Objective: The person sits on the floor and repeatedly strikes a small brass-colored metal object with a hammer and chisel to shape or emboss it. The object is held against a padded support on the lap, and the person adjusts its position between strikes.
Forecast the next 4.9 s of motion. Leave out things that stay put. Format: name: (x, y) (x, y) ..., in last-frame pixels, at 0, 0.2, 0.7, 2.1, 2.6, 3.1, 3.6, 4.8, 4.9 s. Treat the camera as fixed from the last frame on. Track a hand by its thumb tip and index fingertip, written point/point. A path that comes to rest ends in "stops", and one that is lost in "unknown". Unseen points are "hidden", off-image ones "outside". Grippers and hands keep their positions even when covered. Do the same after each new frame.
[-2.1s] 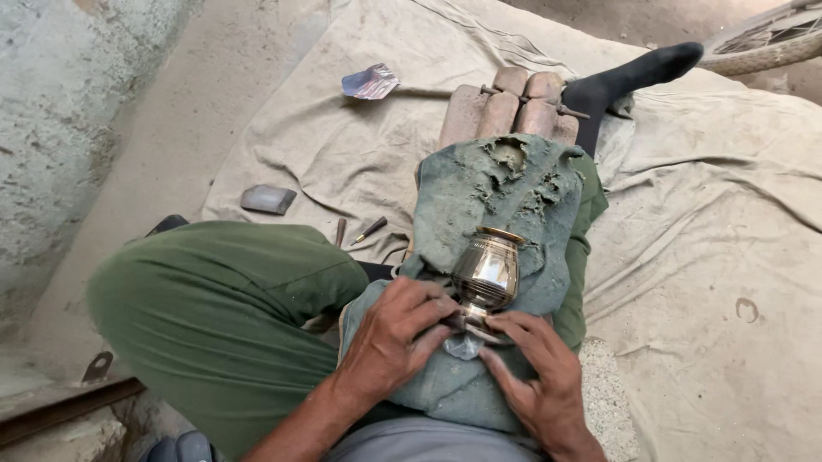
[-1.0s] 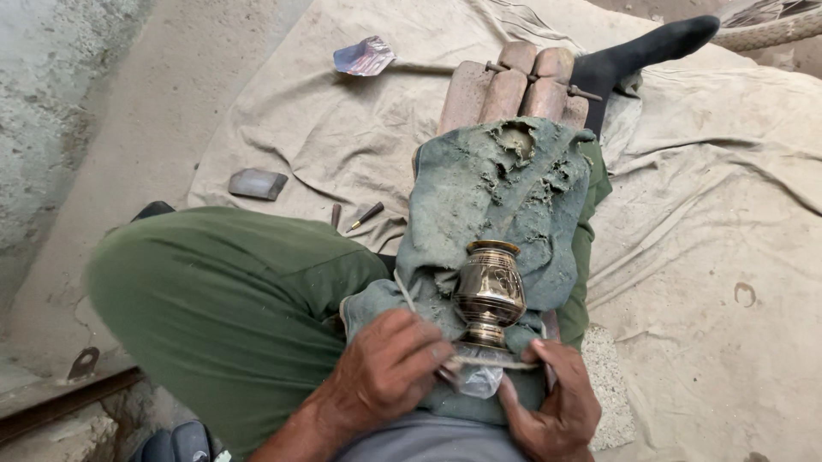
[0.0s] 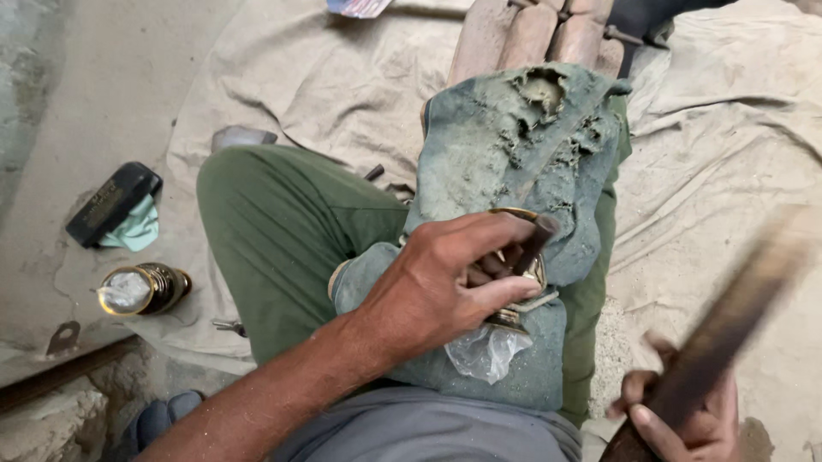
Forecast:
dark metal chisel: (533, 246) (552, 285) (547, 287) (517, 287) (496, 286) (481, 285) (479, 282) (421, 280) (416, 281)
flat wooden mallet: (713, 340) (750, 337) (751, 304) (684, 305) (774, 259) (607, 282) (711, 220) (556, 299) (556, 299)
left hand: (531, 293)/(531, 240) (546, 315)/(562, 267) (529, 313)/(552, 269) (506, 310)/(502, 288) (492, 308)/(493, 274) (485, 309)/(480, 283) (472, 309)/(470, 278) (429, 288)/(420, 255) (425, 289)/(418, 256)
right hand: (637, 413)/(683, 355) (619, 398)/(629, 380) (761, 374)/(769, 355) (755, 347)/(762, 306) (722, 331)/(726, 292) (704, 322)/(695, 276) (702, 322)/(694, 273) (427, 387)/(443, 353) (443, 377)/(445, 354)

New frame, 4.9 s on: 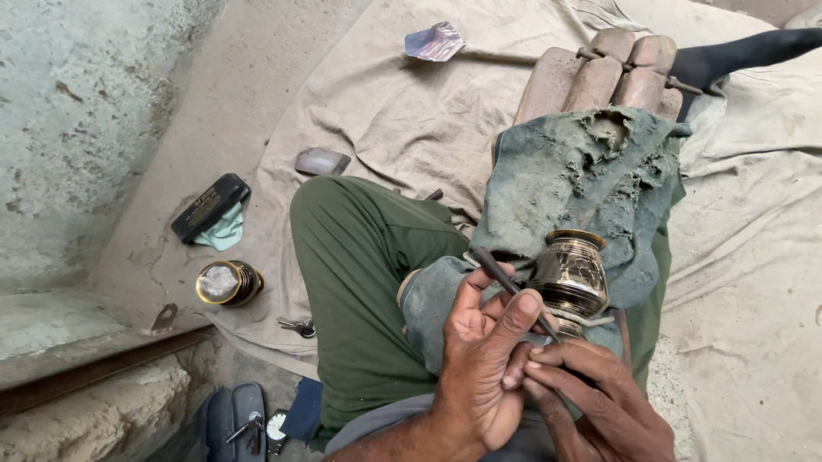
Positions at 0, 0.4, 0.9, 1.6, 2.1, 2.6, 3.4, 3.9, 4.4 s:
dark metal chisel: (512, 291) (512, 290) (510, 283) (607, 342) (667, 328) (691, 359) (678, 334) (694, 350) (684, 361)
flat wooden mallet: (623, 334) (623, 334) (623, 334) (623, 334) (670, 361) (724, 416) outside (804, 452) (732, 411)
left hand: (526, 297)/(512, 271) (524, 294)/(509, 270) (531, 311)/(515, 276) (582, 356)/(595, 329) (645, 346)/(681, 330) (647, 331)/(696, 347) (637, 344)/(696, 323) (645, 326)/(695, 333) (637, 326)/(681, 342)
right hand: (527, 385)/(535, 360) (522, 391)/(530, 362) (593, 367)/(602, 350) (602, 373)/(599, 357) (652, 427)/(703, 383) outside/(700, 460) outside (711, 461)/(738, 436) (727, 460)/(749, 438)

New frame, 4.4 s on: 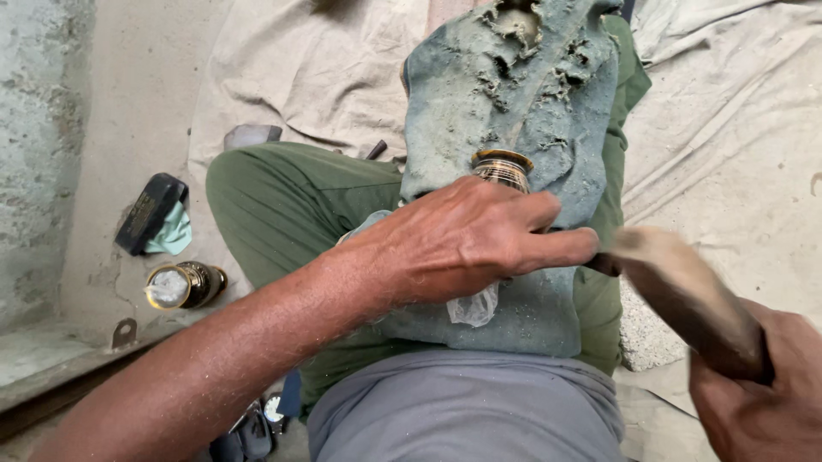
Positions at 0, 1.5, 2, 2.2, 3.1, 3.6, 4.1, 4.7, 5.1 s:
dark metal chisel: (595, 262) (579, 246) (567, 236) (564, 236) (546, 225) (531, 221) (501, 212) (477, 206) (458, 209)
flat wooden mallet: (691, 305) (757, 276) outside outside outside (791, 237) (762, 193) (623, 189) (589, 194)
left hand: (542, 235)/(590, 242) (522, 235)/(583, 223) (519, 235)/(564, 216) (517, 228)/(573, 206) (512, 227)/(547, 191) (505, 232)/(525, 192) (496, 238)/(507, 197) (475, 230)/(474, 202) (467, 234)/(463, 219)
right hand: (689, 357)/(709, 329) (710, 319)/(726, 302) (726, 323)/(753, 288) (736, 330)/(738, 291) (765, 299)/(802, 271) (756, 290)/(775, 253) (750, 274)/(746, 227) (723, 239)/(692, 186) (713, 226)/(677, 168)

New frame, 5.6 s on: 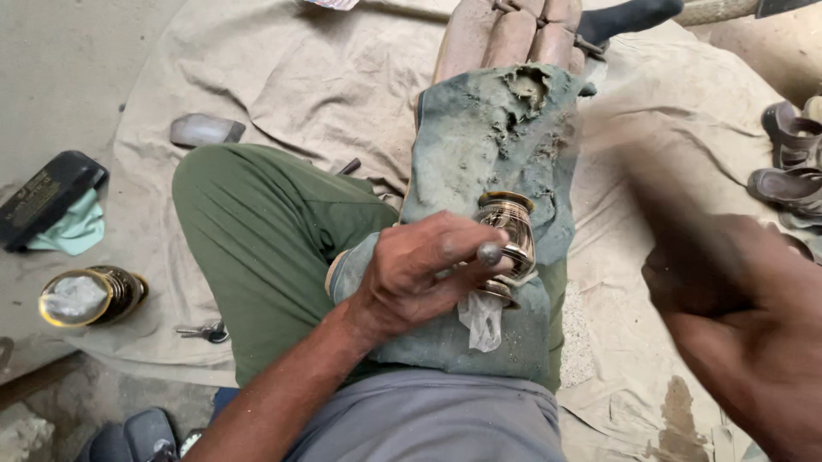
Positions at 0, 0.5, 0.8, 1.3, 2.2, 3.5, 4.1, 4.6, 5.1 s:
dark metal chisel: (487, 255) (596, 276) (598, 286) (524, 223) (584, 273) (604, 301) (607, 300) (595, 291) (591, 283)
flat wooden mallet: (674, 212) (687, 325) (661, 339) (687, 351) (649, 298) (626, 352) (678, 375) (671, 337) (717, 364)
left hand: (497, 274)/(501, 242) (561, 276)/(589, 265) (557, 276)/(597, 272) (531, 247)/(549, 214) (566, 274)/(601, 266) (571, 277)/(605, 288) (559, 269)/(611, 284) (553, 260)/(613, 274) (549, 275)/(599, 266)
right hand: (650, 280)/(668, 252) (608, 382)/(648, 330) (615, 393)/(647, 347) (612, 370)/(652, 325) (611, 353)/(632, 307) (605, 388)/(620, 392) (606, 378)/(616, 382) (635, 366)/(656, 363) (654, 362)/(674, 356)

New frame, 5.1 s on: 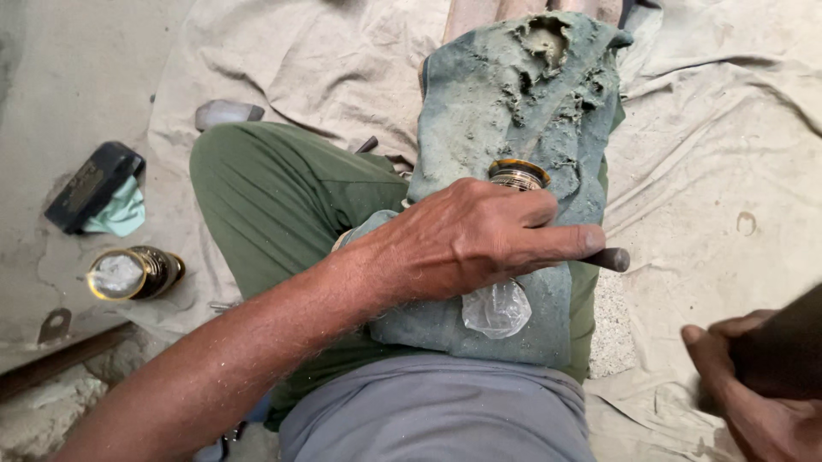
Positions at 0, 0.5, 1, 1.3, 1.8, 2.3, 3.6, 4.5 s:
dark metal chisel: (600, 258) (592, 251) (582, 244) (578, 237) (552, 227) (533, 218) (494, 215) (549, 215)
flat wooden mallet: (777, 357) (715, 295) (792, 345) (737, 273) (786, 262) outside (690, 212) outside
left hand: (552, 249)/(608, 238) (538, 239)/(597, 229) (537, 241)/(592, 217) (538, 249)/(581, 206) (536, 252)/(567, 206) (518, 246)/(534, 196) (491, 237)/(495, 209) (538, 245)/(553, 196)
right hand: (695, 352)/(722, 346) (689, 349)/(697, 331) (716, 319)/(738, 328) (726, 318)/(756, 325) (764, 313)/(801, 335) (768, 292)/(809, 307) (785, 269)/outside (769, 317)/(804, 330)

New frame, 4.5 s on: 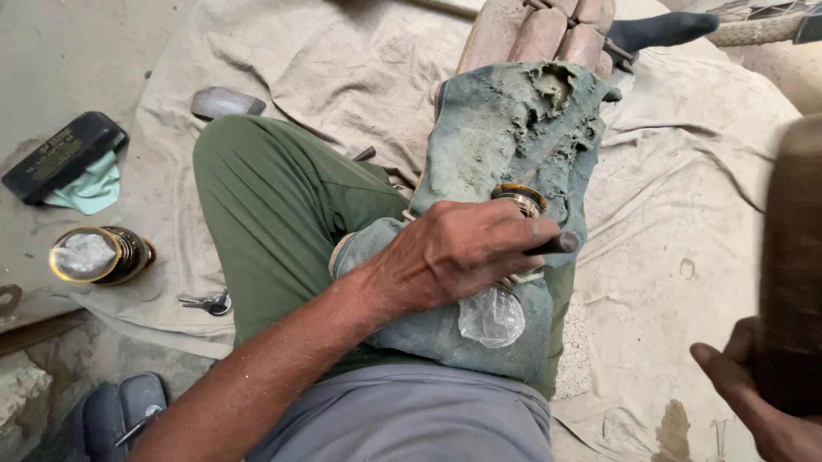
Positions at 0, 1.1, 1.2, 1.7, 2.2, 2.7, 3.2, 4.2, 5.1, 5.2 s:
engraved brass vase: (518, 208) (518, 208) (518, 208) (518, 208) (518, 208) (547, 220) (540, 211) (557, 220) stops
dark metal chisel: (550, 245) (585, 262) (586, 264) (588, 278) (463, 218) (487, 329) (471, 301) (521, 226) (618, 293) (620, 295)
flat wooden mallet: (790, 276) (740, 386) (723, 343) (705, 342) (572, 337) (560, 313) (560, 313) (546, 325) (655, 360) (641, 346)
left hand: (536, 271)/(555, 229) (563, 280)/(587, 250) (569, 285)/(592, 257) (559, 291)/(580, 271) (472, 243)/(471, 225) (474, 312)/(481, 294) (475, 282)/(481, 263) (533, 260)/(534, 224) (558, 277)/(612, 278) (558, 276)/(616, 277)
right hand: (707, 353)/(733, 366) (652, 366)/(687, 339) (637, 373)/(673, 353) (626, 393)/(660, 362) (556, 353)/(585, 322) (550, 299)/(551, 253) (542, 287)/(555, 252) (538, 346)/(563, 321) (578, 396)/(599, 373) (587, 391)/(603, 380)

